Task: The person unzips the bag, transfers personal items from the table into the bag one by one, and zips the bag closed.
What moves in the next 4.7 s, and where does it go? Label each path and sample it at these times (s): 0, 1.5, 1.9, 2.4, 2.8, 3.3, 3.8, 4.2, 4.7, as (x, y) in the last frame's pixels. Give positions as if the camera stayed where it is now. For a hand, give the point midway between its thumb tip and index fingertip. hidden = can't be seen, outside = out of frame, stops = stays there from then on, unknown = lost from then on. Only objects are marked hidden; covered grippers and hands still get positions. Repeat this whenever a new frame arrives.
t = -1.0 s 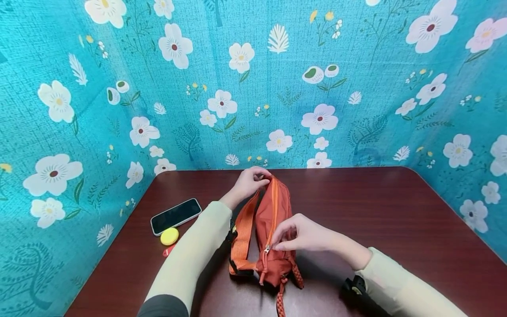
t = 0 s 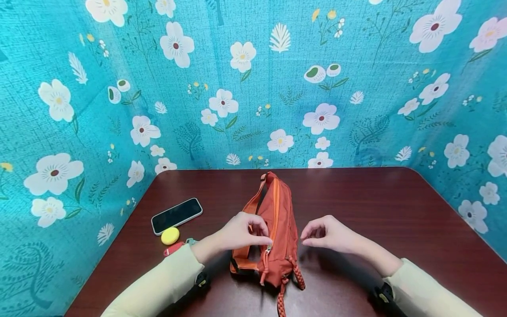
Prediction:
left hand: (274, 241) (278, 244) (278, 244) (279, 245) (279, 246) (278, 247) (278, 249) (279, 252) (280, 254)
right hand: (307, 243) (295, 256) (291, 255) (293, 252) (292, 247) (298, 230) (298, 215) (300, 201) (298, 191)

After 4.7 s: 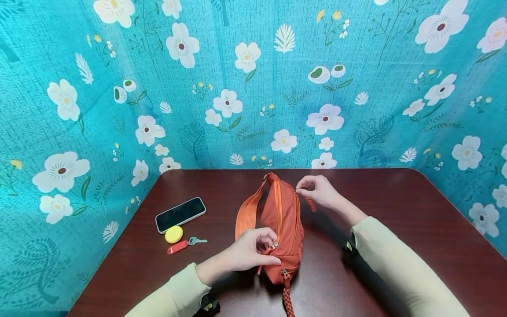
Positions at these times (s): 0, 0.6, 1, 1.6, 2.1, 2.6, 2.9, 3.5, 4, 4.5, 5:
left hand: (283, 254) (284, 256) (284, 254) (285, 254) (284, 256) (278, 246) (278, 218) (289, 218) (287, 218) (291, 225) (291, 226)
right hand: (301, 192) (295, 185) (299, 188) (303, 208) (302, 210) (304, 205) (300, 205) stops

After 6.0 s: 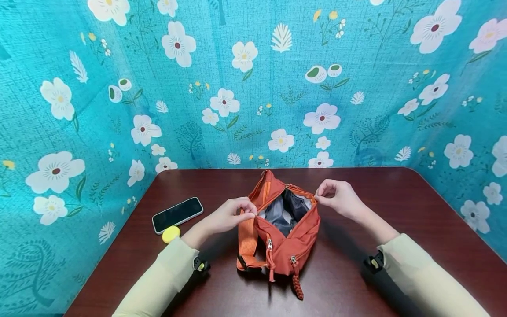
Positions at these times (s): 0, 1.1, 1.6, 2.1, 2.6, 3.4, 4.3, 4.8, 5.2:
left hand: (261, 217) (267, 218) (265, 218) (263, 218) (255, 219) (255, 214) (209, 205) (188, 207) (187, 210)
right hand: (321, 199) (294, 204) (299, 208) (300, 204) (310, 198) (302, 200) stops

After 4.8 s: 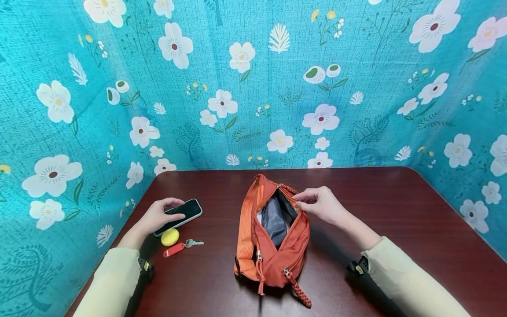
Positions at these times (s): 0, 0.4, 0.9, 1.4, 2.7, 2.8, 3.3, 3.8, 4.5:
smartphone in pale case: (178, 217) (177, 217) (178, 217) (180, 215) (183, 217) (183, 217) (182, 220) (192, 215) (221, 205)
left hand: (187, 209) (186, 212) (187, 216) (188, 215) (191, 211) (190, 211) (188, 215) (196, 210) (224, 203)

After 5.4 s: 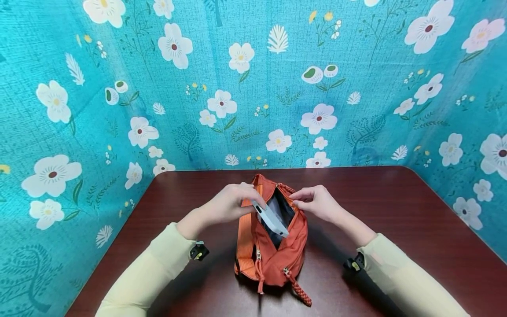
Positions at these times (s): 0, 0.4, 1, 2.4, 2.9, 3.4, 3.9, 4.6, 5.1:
smartphone in pale case: (269, 216) (276, 218) (278, 222) (281, 227) (280, 230) (278, 223) stops
left hand: (266, 209) (275, 214) (278, 215) (285, 224) (285, 228) (278, 221) (261, 220) (223, 223) (201, 223)

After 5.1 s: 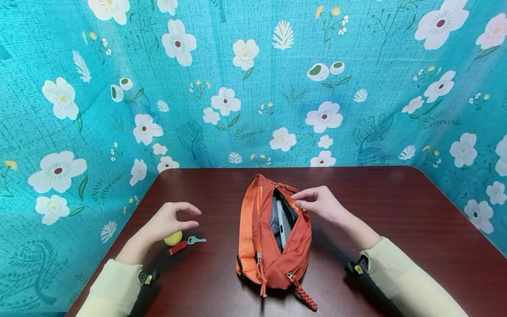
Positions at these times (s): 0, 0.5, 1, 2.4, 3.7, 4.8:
small round yellow case: (173, 238) (173, 238) (173, 236) (188, 222) (235, 212) (274, 217)
left hand: (203, 221) (187, 229) (185, 236) (196, 224) (242, 214) (280, 218)

